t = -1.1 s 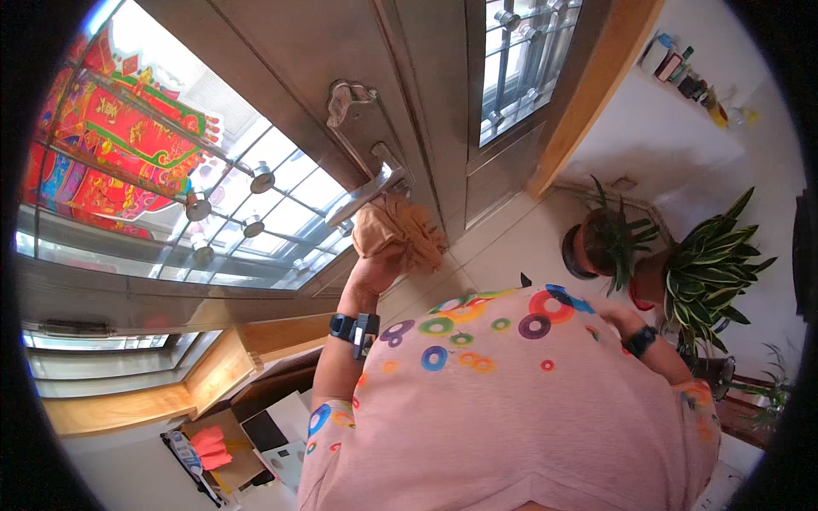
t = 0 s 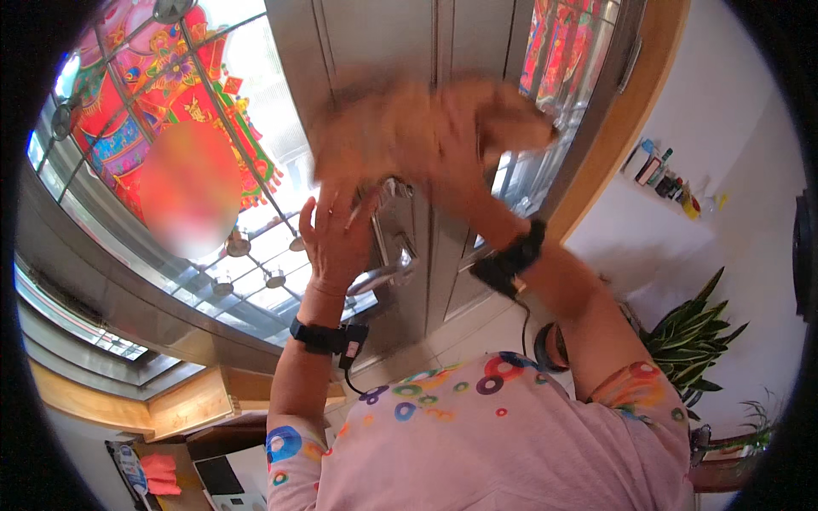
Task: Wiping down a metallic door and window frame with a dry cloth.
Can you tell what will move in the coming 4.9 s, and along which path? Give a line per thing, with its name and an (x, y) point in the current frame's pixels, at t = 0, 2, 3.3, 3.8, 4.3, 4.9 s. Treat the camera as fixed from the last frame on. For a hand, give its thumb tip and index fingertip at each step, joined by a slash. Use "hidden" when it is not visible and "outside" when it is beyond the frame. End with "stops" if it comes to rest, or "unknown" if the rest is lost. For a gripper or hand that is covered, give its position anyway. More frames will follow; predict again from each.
tan cleaning cloth: (409, 129) hidden (439, 246) (430, 282) (409, 301) (470, 251)
left hand: (357, 214)/(369, 192) (381, 197)/(390, 178) (369, 192)/(385, 170) (365, 192)/(383, 171) unknown

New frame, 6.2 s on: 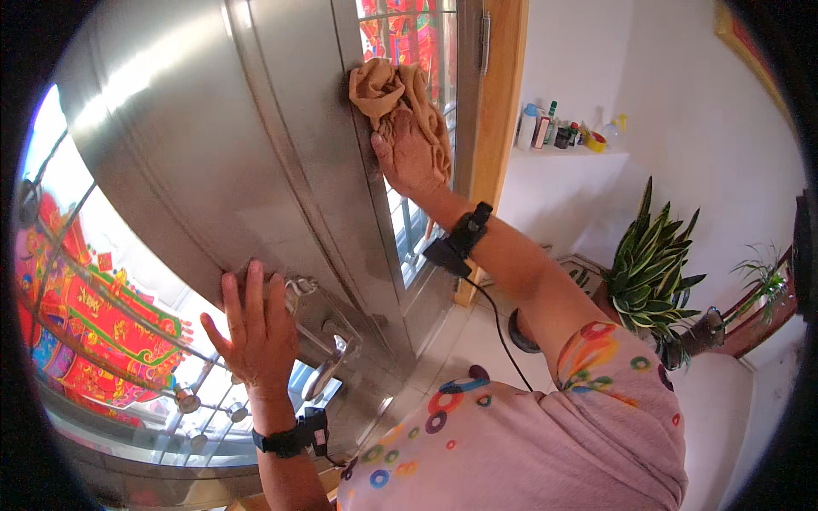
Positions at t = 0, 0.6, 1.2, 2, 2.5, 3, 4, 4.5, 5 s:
tan cleaning cloth: (399, 105) (463, 34) outside hidden hidden hidden (350, 147) (373, 83) hidden
left hand: (270, 300)/(274, 279) (246, 321)/(229, 294) (256, 324)/(226, 301) (262, 332)/(246, 315) (272, 337)/(254, 320) (261, 339)/(241, 314) (247, 332)/(231, 305) (248, 320)/(228, 291) (247, 328)/(223, 298)
right hand: (372, 136)/(386, 101) (445, 45)/(463, 18) (457, 4)/outside unknown

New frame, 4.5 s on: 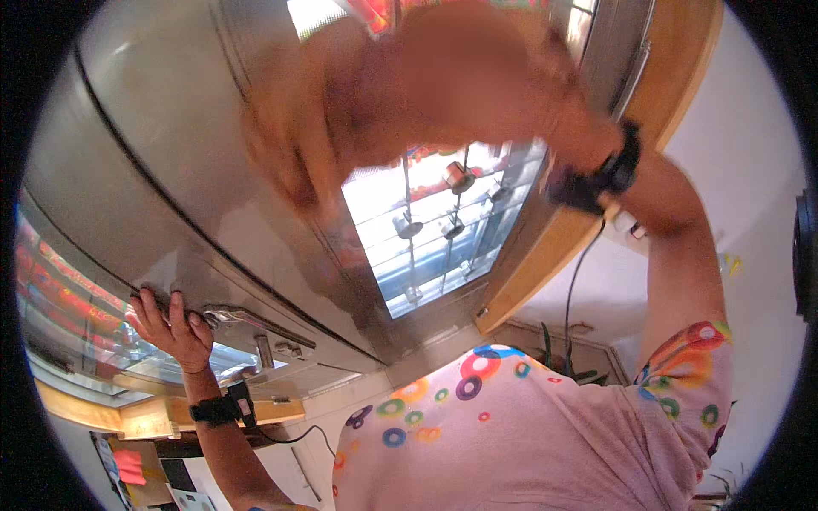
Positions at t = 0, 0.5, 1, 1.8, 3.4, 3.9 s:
tan cleaning cloth: (371, 102) hidden hidden (483, 254) hidden (408, 325)

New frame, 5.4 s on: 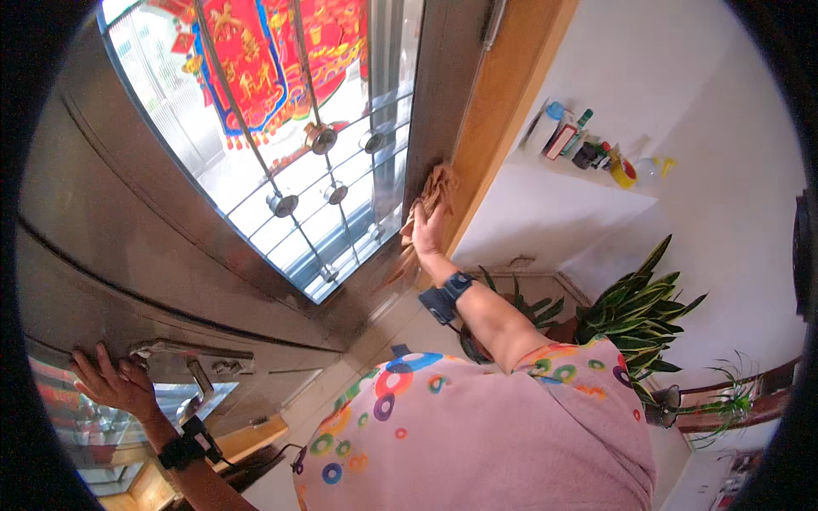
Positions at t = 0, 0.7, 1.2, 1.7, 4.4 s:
tan cleaning cloth: (432, 204) (523, 44) outside hidden (488, 93)
left hand: (118, 360)/(94, 333) (120, 351)/(102, 325) (123, 350)/(103, 328) (120, 368)/(98, 345) (86, 274)/(55, 241)
right hand: (417, 201)/(434, 187) (530, 51)/(520, 38) outside unknown

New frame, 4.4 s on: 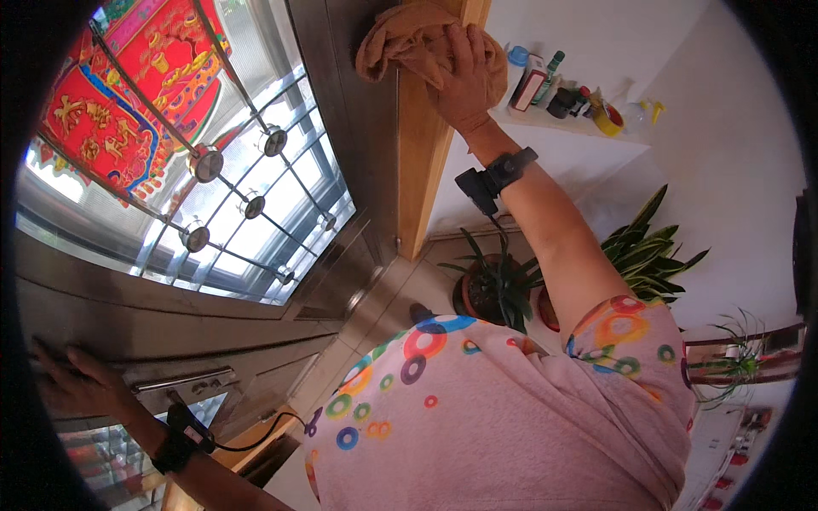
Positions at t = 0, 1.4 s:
tan cleaning cloth: (422, 46) (417, 148)
right hand: (434, 69)/(419, 48) (425, 165)/(417, 154)

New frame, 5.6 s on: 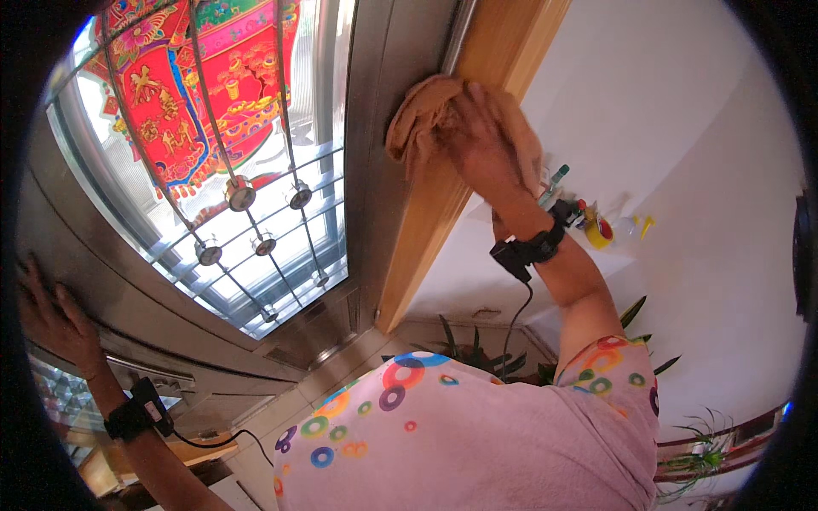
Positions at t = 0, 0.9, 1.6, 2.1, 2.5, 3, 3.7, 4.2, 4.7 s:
tan cleaning cloth: (450, 123) (473, 81) (475, 69) (438, 158) (417, 227) (403, 241) (350, 337) (338, 385) hidden
left hand: (54, 284)/(32, 257) (55, 277)/(32, 244) (55, 270)/(38, 241) (58, 273)/(41, 239) (57, 267)/(38, 235) (184, 344)/(180, 322) (347, 336)/(359, 332) (327, 407)/(331, 383) (258, 471)/(259, 458)
right hand: (456, 141)/(447, 129) (469, 98)/(466, 61) (461, 86)/(474, 74) (458, 164)/(459, 145) (433, 239)/(433, 217) (422, 254)/(423, 227) (371, 358)/(368, 316) (367, 381)/(360, 366) (477, 484)/(469, 469)

